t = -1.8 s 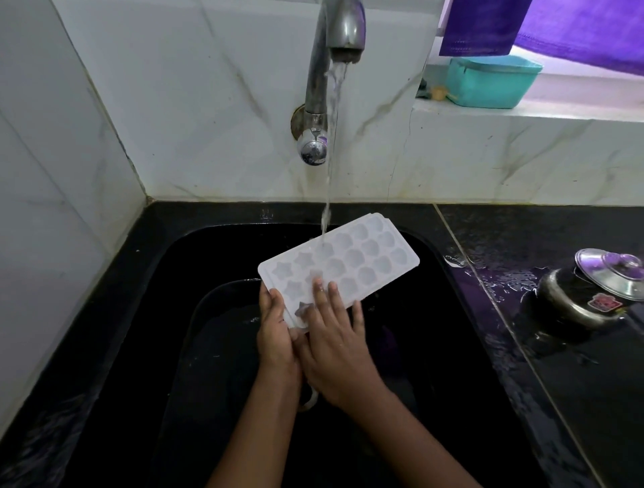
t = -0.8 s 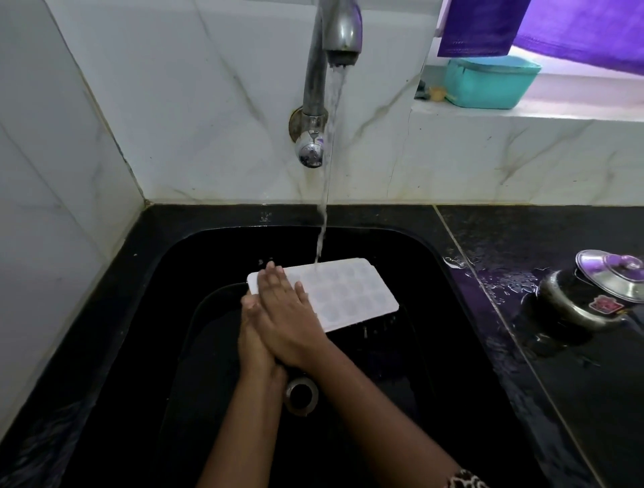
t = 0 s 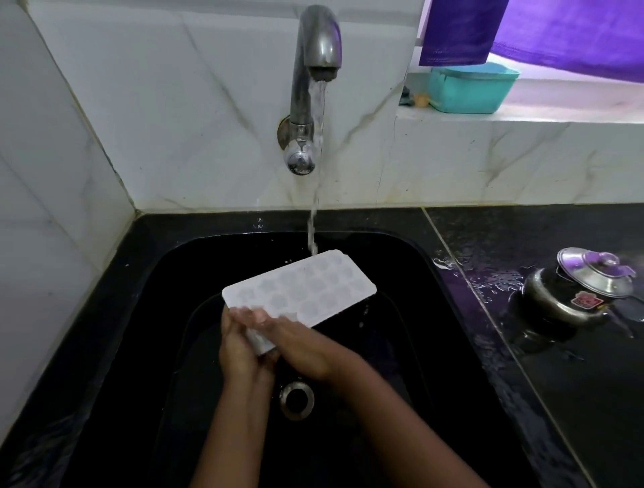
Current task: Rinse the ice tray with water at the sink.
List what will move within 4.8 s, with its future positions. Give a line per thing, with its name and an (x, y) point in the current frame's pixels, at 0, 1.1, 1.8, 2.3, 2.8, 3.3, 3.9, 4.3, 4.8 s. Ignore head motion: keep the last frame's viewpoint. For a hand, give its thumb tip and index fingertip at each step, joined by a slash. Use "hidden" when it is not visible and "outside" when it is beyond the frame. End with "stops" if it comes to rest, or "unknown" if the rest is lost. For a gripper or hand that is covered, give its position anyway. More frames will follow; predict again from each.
white ice tray: (299, 297) (367, 291) (226, 277) (327, 284) (351, 296) (221, 285) (297, 288) (267, 291) (309, 299)
left hand: (241, 308)/(250, 300) (301, 312)/(309, 300) (140, 287)/(136, 262) (241, 303)/(272, 321) (286, 290)/(279, 278) (138, 304)/(128, 278) (217, 316)/(204, 298) (190, 331)/(183, 308) (175, 324)/(249, 328)
right hand: (249, 318)/(236, 313) (419, 276)/(420, 260) (300, 291)/(296, 282) (397, 255)/(386, 241) (442, 300)/(428, 280) (315, 279)/(308, 254) (292, 145)/(291, 153) (341, 237)/(339, 257) (401, 268)/(385, 242)

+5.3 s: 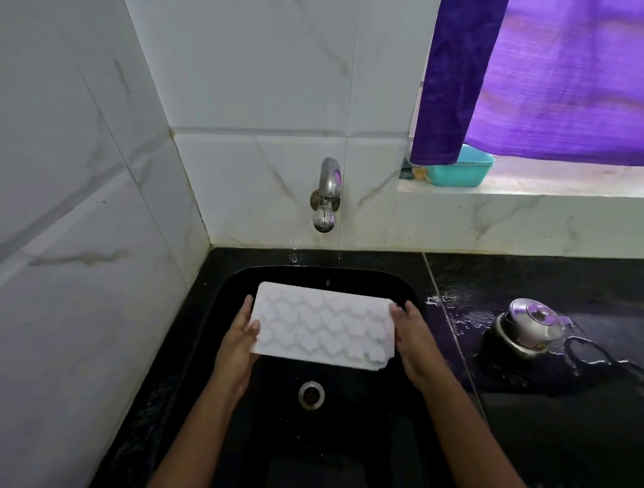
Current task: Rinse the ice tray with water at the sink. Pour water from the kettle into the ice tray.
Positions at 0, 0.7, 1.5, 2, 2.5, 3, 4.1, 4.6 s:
white ice tray: (323, 326) (323, 388) (322, 346) (325, 359) (469, 362) (593, 418) (577, 415) (577, 415)
left hand: (257, 322)/(253, 297) (297, 368)/(280, 379) (285, 339)/(268, 327) (275, 328)/(271, 332) (387, 355)/(367, 326) (613, 481)/(481, 374) (594, 467)/(487, 378) (583, 460)/(491, 376)
right hand: (388, 305)/(396, 300) (355, 366)/(369, 355) (369, 339)/(400, 314) (376, 335)/(409, 324) (570, 388)/(587, 369) outside (556, 319)/(575, 338) (549, 313)/(580, 327)

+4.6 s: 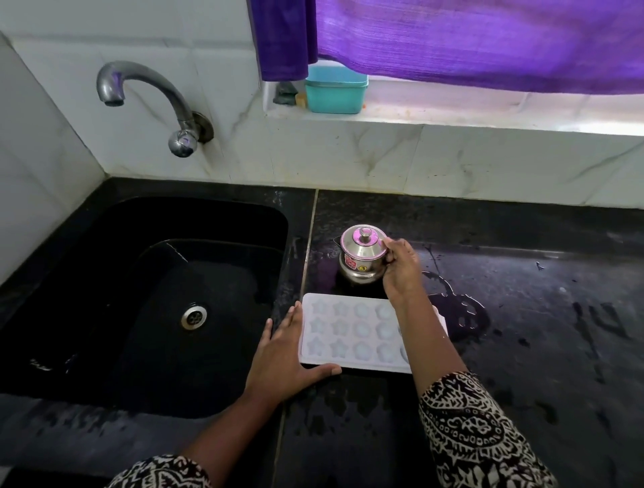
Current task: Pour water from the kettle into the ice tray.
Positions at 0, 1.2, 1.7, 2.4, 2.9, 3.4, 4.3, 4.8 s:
small steel kettle with lid: (363, 254) (377, 294) (366, 296) (362, 292) (359, 292) (355, 291) stops
right hand: (381, 242)/(396, 253) (406, 271)/(410, 289) (388, 270)/(399, 283) (378, 265)/(390, 274) (371, 263)/(382, 275) (363, 262)/(373, 272) (359, 261)/(368, 270) (358, 260)/(367, 269)

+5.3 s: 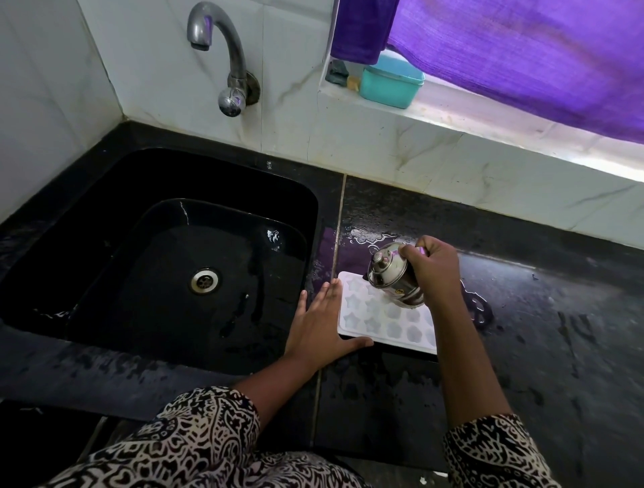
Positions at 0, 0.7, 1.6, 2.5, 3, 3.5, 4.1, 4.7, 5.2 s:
small steel kettle with lid: (397, 274) (397, 272) (395, 268) (399, 265) (399, 265) (400, 264) (409, 268) (423, 274) (429, 274)
right hand: (404, 248)/(419, 259) (401, 244)/(414, 258) (397, 240)/(409, 253) (400, 235)/(411, 248) (398, 234)/(409, 247) (399, 232)/(410, 246) (421, 241)/(440, 253) (427, 246)/(445, 259) (434, 246)/(452, 260)

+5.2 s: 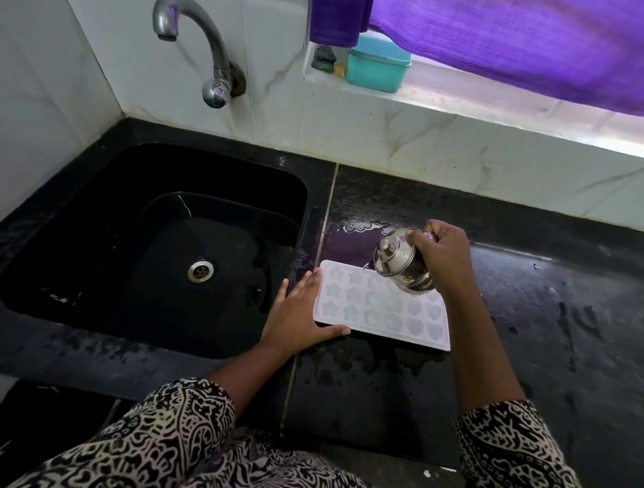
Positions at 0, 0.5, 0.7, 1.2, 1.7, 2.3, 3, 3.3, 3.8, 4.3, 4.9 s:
small steel kettle with lid: (406, 261) (404, 258) (404, 257) (414, 254) (434, 265) (437, 264) (435, 262) (436, 259) (438, 259) (439, 256) (455, 269)
right hand: (411, 233)/(427, 246) (410, 229)/(424, 241) (409, 229)/(425, 241) (432, 228)/(444, 240) (446, 235)/(464, 249) (450, 231)/(465, 246) (447, 229)/(465, 244) (447, 227)/(465, 243) (449, 225)/(466, 241) (452, 223)/(468, 238) (472, 242)/(486, 253)

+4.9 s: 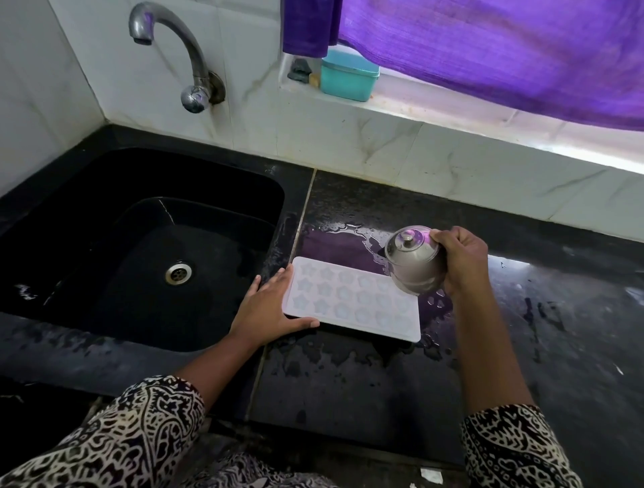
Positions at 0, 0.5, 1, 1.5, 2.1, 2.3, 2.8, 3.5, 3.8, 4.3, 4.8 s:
small steel kettle with lid: (417, 260) (416, 265) (416, 264) (413, 260) (412, 260) (413, 259) (417, 258) (420, 257) (420, 258) (421, 257) (438, 262)
right hand: (432, 234)/(444, 242) (430, 238)/(442, 249) (430, 236)/(441, 247) (427, 232)/(437, 243) (427, 231)/(437, 243) (426, 230)/(437, 242) (432, 230)/(440, 241) (438, 230)/(449, 239) (436, 229)/(448, 240) (437, 230)/(447, 239) (455, 237)/(465, 245)

